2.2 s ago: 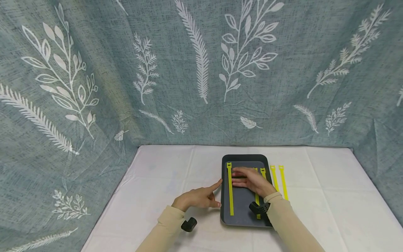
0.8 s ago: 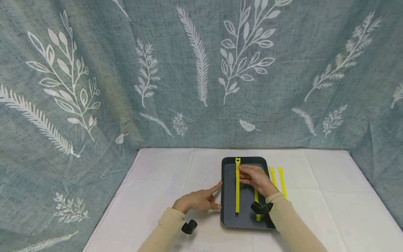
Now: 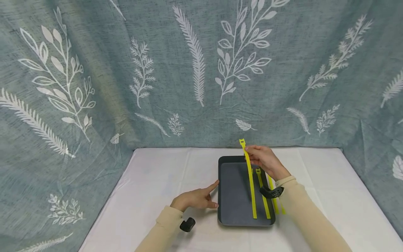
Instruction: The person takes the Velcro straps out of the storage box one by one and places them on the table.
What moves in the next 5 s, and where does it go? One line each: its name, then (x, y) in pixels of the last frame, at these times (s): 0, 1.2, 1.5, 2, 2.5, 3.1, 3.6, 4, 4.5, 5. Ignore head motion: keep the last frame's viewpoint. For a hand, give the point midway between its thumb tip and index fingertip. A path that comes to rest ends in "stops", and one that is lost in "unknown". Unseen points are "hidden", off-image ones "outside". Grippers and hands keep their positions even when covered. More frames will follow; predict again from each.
yellow Velcro strap: (249, 166) (282, 158) (287, 161) (289, 172) (290, 181) (293, 188) (291, 187) stops
right hand: (236, 147) (266, 135) (271, 139) (274, 149) (274, 159) (275, 167) (274, 171) (274, 173) (274, 173) (271, 165)

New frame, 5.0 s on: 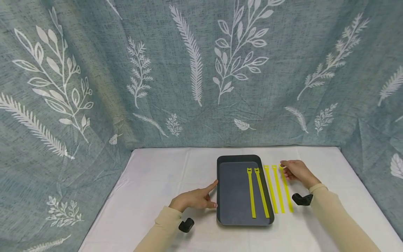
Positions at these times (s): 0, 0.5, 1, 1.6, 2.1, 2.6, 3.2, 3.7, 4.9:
yellow Velcro strap: (251, 193) (251, 193) (251, 193) (252, 193) (246, 193) (237, 193) (229, 194) (229, 194) (219, 201)
right hand: (269, 164) (252, 154) (243, 162) (238, 168) (233, 168) (227, 168) (220, 170) (223, 172) (209, 179)

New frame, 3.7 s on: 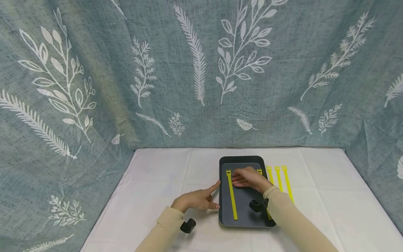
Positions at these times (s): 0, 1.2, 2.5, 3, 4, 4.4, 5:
yellow Velcro strap: (232, 195) (222, 201) (232, 200) (230, 201) (230, 177) (236, 169) (243, 161)
right hand: (225, 172) (211, 179) (213, 177) (213, 180) (219, 161) (225, 154) (232, 145)

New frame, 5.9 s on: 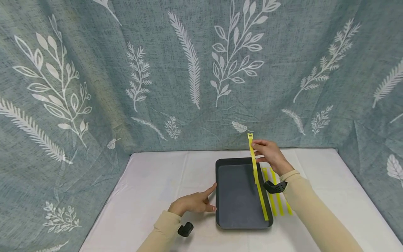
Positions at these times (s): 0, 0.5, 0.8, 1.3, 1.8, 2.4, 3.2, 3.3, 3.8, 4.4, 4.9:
yellow Velcro strap: (254, 159) (264, 159) (272, 161) (287, 165) (295, 177) (297, 185) (291, 186) (291, 186) (289, 186) (293, 184) (292, 183)
right hand: (242, 142) (251, 142) (258, 143) (272, 148) (281, 159) (282, 170) (280, 169) (280, 168) (279, 173) stops

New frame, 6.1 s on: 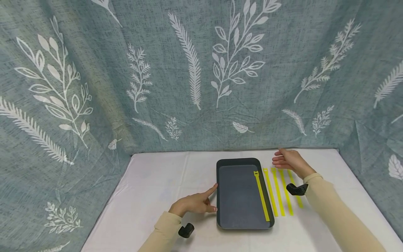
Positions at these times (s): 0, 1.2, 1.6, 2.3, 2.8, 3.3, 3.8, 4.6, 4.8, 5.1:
yellow Velcro strap: (262, 196) (262, 196) (258, 194) (256, 194) (247, 197) (239, 200) (237, 202) (228, 205) (226, 204) (223, 205)
right hand: (266, 150) (236, 159) (235, 157) (237, 164) (234, 166) (229, 169) (226, 174) (216, 179) (214, 181) (210, 183)

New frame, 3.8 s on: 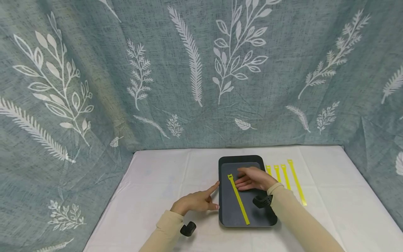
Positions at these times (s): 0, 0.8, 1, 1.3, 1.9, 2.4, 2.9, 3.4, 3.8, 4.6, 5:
yellow Velcro strap: (239, 200) (230, 203) (228, 202) (225, 203) (224, 204) (223, 203) (224, 203) (229, 200) (229, 199) (235, 178) (240, 165)
right hand: (228, 171) (218, 177) (216, 178) (212, 181) (211, 182) (211, 182) (213, 182) (214, 179) (214, 179) (225, 160) (231, 148)

